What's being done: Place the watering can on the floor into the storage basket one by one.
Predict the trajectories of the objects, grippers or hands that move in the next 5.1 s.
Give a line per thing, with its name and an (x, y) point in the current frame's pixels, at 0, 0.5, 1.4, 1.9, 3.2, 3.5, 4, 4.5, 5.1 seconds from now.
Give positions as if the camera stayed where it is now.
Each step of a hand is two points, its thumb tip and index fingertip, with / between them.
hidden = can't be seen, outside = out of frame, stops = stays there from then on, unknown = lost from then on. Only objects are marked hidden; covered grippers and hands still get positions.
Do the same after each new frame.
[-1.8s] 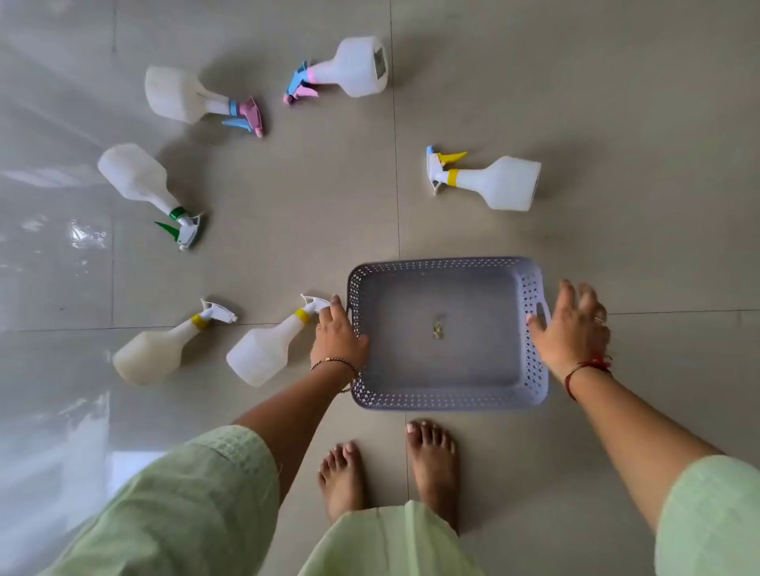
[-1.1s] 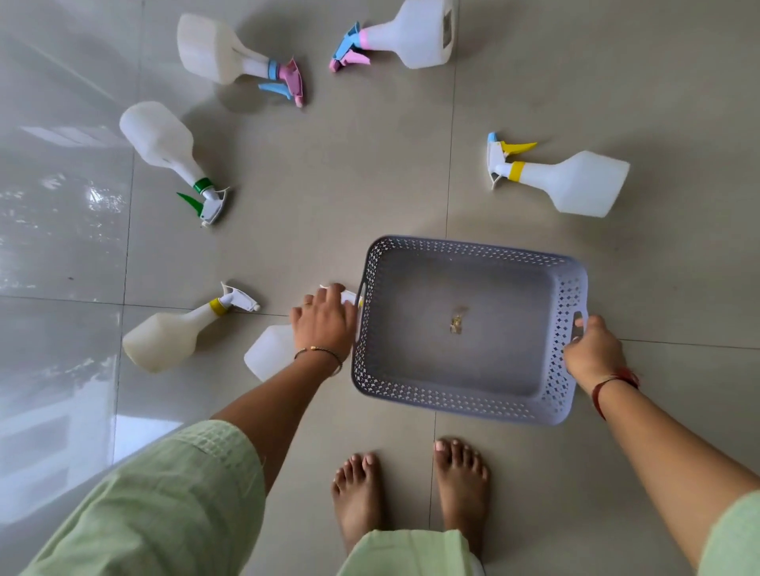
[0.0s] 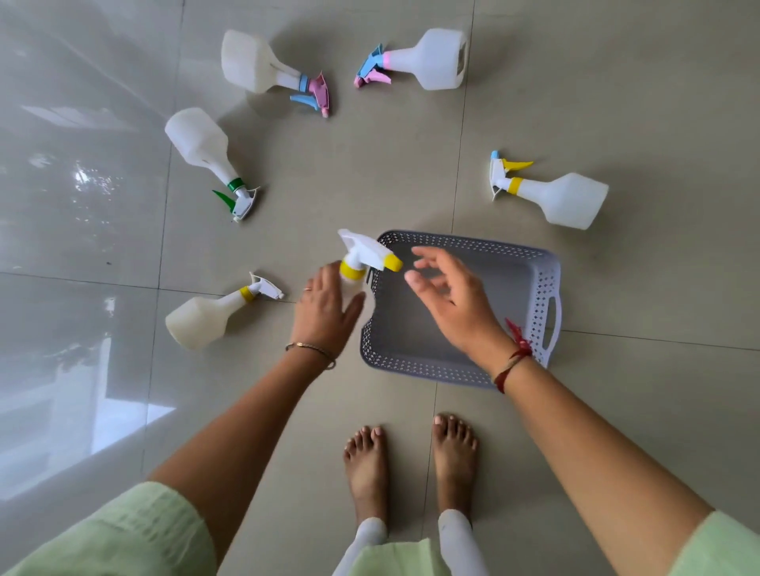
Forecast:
white spray bottle with yellow nozzle: (347, 287) (402, 300) (381, 335) (385, 339) (385, 339) (385, 339) (396, 328) (399, 322) (396, 328)
cream spray bottle with yellow collar and white nozzle: (211, 315) (211, 315) (211, 315) (211, 315) (290, 270) (383, 246) (418, 273) (405, 267) (412, 264)
left hand: (359, 292)/(339, 271) (406, 319)/(388, 276) (314, 341)/(310, 320) (249, 343)/(227, 310) (289, 293)/(275, 264) (379, 272)/(368, 233) (406, 326)/(371, 305) (399, 320)/(381, 310) (403, 347)/(373, 321)
right hand: (409, 274)/(412, 251) (413, 283)/(411, 275) (394, 336)/(375, 333) (307, 334)/(287, 291) (306, 242)/(324, 239) (406, 218)/(415, 219) (427, 247)/(416, 244) (423, 255)/(403, 257) (447, 249)/(443, 209)

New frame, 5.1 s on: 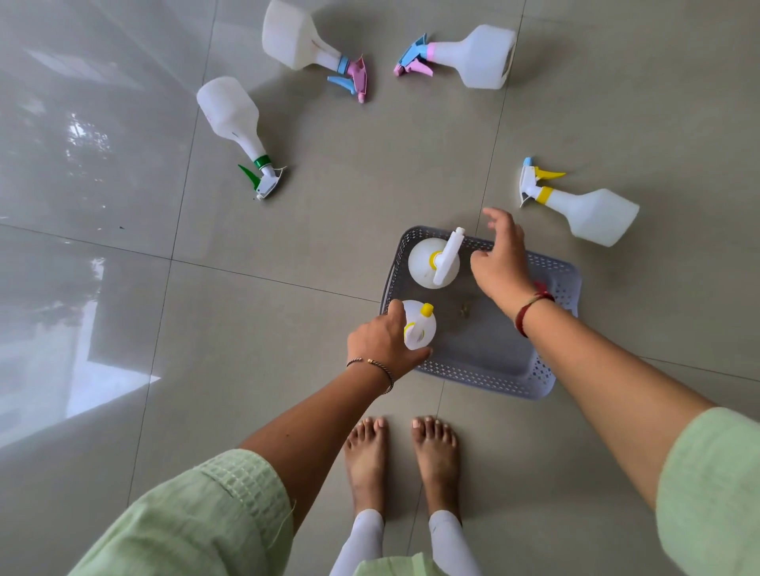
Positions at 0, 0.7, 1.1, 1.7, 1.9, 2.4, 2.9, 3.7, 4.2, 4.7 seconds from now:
spray bottle with yellow trigger and blue nozzle: (584, 211) (584, 211) (592, 208) (593, 213) (610, 228) (517, 312) (482, 334) (459, 343) stops
left hand: (425, 346)/(398, 317) (461, 264)/(443, 236) (479, 215)/(462, 195) (465, 194)/(464, 204) (491, 208)/(474, 222) (545, 343)/(519, 304) (522, 366)/(510, 331) (479, 383)/(484, 369) (490, 339)/(497, 331) (290, 170)/(294, 148)
right hand: (482, 253)/(481, 212) (523, 236)/(533, 218) (536, 212)/(555, 175) (567, 197)/(562, 163) (574, 214)/(591, 160) (523, 317)/(558, 277) (487, 344)/(506, 304) (464, 355)/(497, 303) (561, 331)/(547, 285) (408, 167)/(398, 134)

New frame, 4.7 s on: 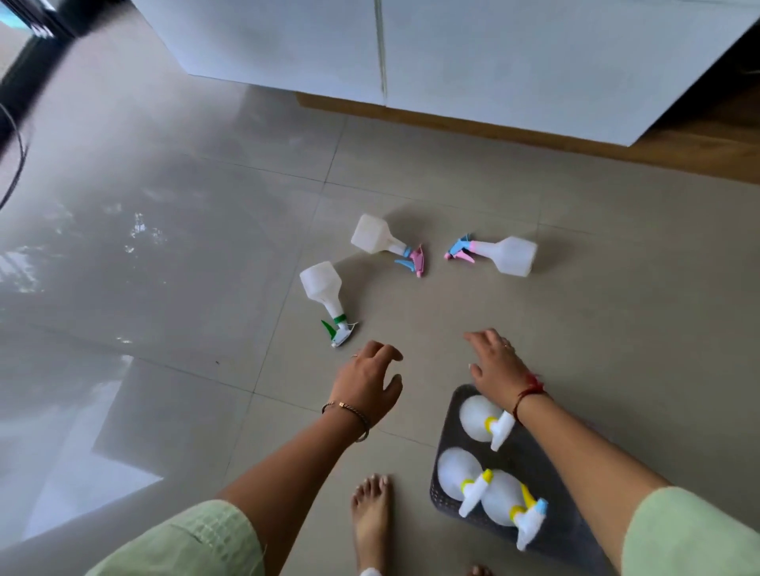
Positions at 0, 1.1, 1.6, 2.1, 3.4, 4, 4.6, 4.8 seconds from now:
gray perforated storage basket: (534, 481) (534, 481) (534, 481) (534, 481) (534, 481) (534, 481) (506, 448) (475, 420)
white spray bottle with yellow nozzle: (463, 479) (463, 479) (463, 479) (463, 479) (463, 479) (463, 479) (445, 464) (416, 437)
cream spray bottle with yellow collar and white nozzle: (484, 420) (484, 420) (484, 420) (484, 420) (484, 420) (484, 420) (461, 416) (430, 388)
spray bottle with yellow trigger and blue nozzle: (509, 504) (509, 504) (509, 504) (509, 504) (509, 504) (509, 504) (492, 483) (461, 452)
spray bottle with green trigger: (325, 292) (337, 285) (420, 297) (611, 410) (530, 443) (528, 444) (511, 426) (477, 393)
left hand: (398, 374)/(398, 355) (334, 322)/(330, 324) (420, 312)/(409, 317) (498, 365)/(502, 369) (499, 439)/(482, 417) (447, 428)/(428, 412) (429, 420)/(425, 406) (399, 396)/(396, 383)
right hand: (474, 365)/(464, 337) (363, 330)/(361, 298) (422, 338)/(421, 322) (624, 409)/(630, 414) (535, 446)/(547, 444) (612, 515)/(646, 511) (593, 478)/(586, 472) (560, 439)/(552, 433)

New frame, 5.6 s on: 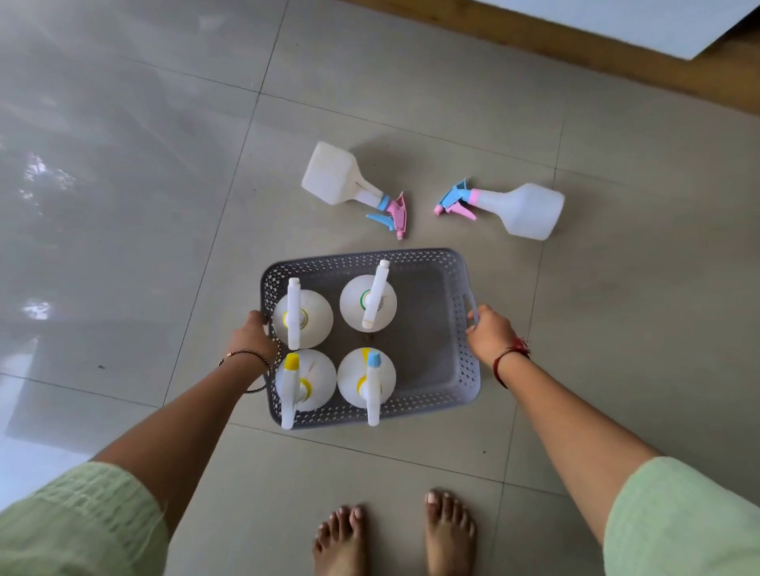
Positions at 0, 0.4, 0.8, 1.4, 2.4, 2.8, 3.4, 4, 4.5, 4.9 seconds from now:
spray bottle with blue head and pink trigger: (515, 208) (515, 208) (515, 208) (526, 218) (489, 336) (463, 354) (441, 372) stops
spray bottle with pink head and blue trigger: (347, 183) (347, 183) (347, 183) (347, 183) (347, 183) (347, 183) (347, 183) (347, 183) (352, 182) (387, 176)
left hand: (275, 342)/(264, 325) (271, 335)/(263, 321) (216, 239)/(213, 240) (370, 178)/(356, 184) (488, 275)/(489, 248) (452, 337)/(489, 331) (443, 340)/(461, 311) (378, 219)/(380, 205) (307, 209)/(315, 190) (289, 207)/(292, 181)
right hand: (477, 327)/(471, 319) (471, 328)/(469, 320) (492, 242)/(499, 231) (488, 212)/(499, 206) (479, 326)/(507, 286) (476, 346)/(493, 328) (454, 389)/(470, 379) (448, 234)/(460, 235) (386, 232)/(395, 207) (409, 221)/(421, 206)

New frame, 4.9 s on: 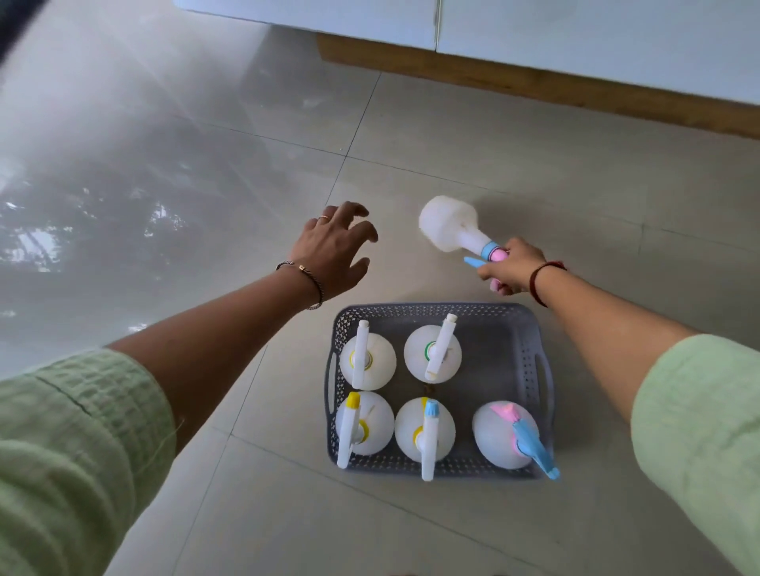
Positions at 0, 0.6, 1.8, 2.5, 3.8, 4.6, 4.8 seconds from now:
spray bottle with yellow trigger and blue nozzle: (425, 432) (425, 432) (425, 432) (425, 432) (431, 431) (445, 447) (445, 447)
spray bottle with pink head and blue trigger: (460, 230) (575, 305) (544, 364) (517, 352) (510, 352) stops
left hand: (368, 258)/(371, 235) (615, 355)/(620, 297) (523, 403)/(538, 379) (564, 465)/(498, 406) (460, 454)/(408, 453) (457, 391)/(419, 410) (460, 335)/(427, 339)
right hand: (480, 275)/(492, 260) (608, 311)/(638, 317) (540, 394)/(537, 359) (527, 341)/(541, 342) (534, 436)/(540, 436) (531, 428)/(575, 463) (521, 410)/(541, 404)

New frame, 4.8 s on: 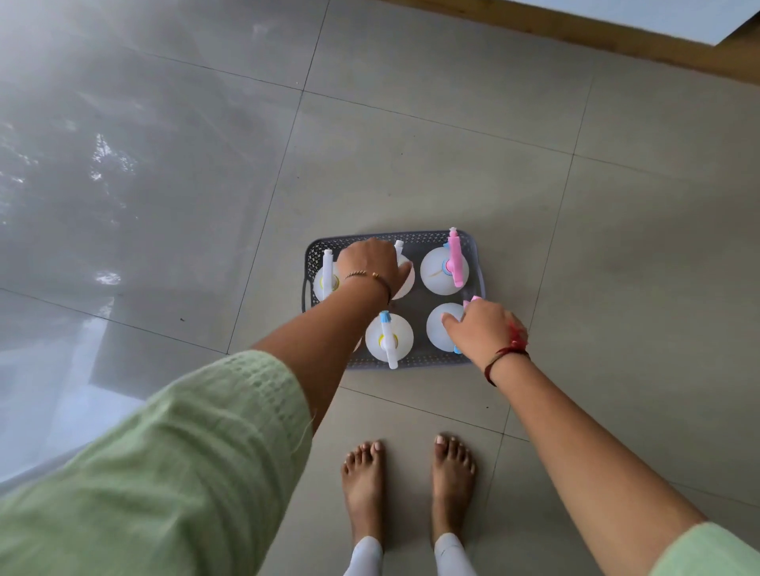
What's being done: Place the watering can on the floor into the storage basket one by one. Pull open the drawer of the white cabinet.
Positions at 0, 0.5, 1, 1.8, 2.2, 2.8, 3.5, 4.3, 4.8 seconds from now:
left hand: (405, 256)/(380, 261) (401, 255)/(380, 268) (369, 300)/(344, 339) (307, 302)/(293, 340) (319, 338)/(315, 337) (342, 326)/(330, 304) (128, 208)/(124, 172) outside outside
right hand: (450, 309)/(468, 305) (438, 314)/(456, 334) (381, 341)/(396, 342) (432, 324)/(441, 368) (458, 326)/(451, 352) (426, 285)/(405, 314) (275, 126)/(238, 167) outside outside

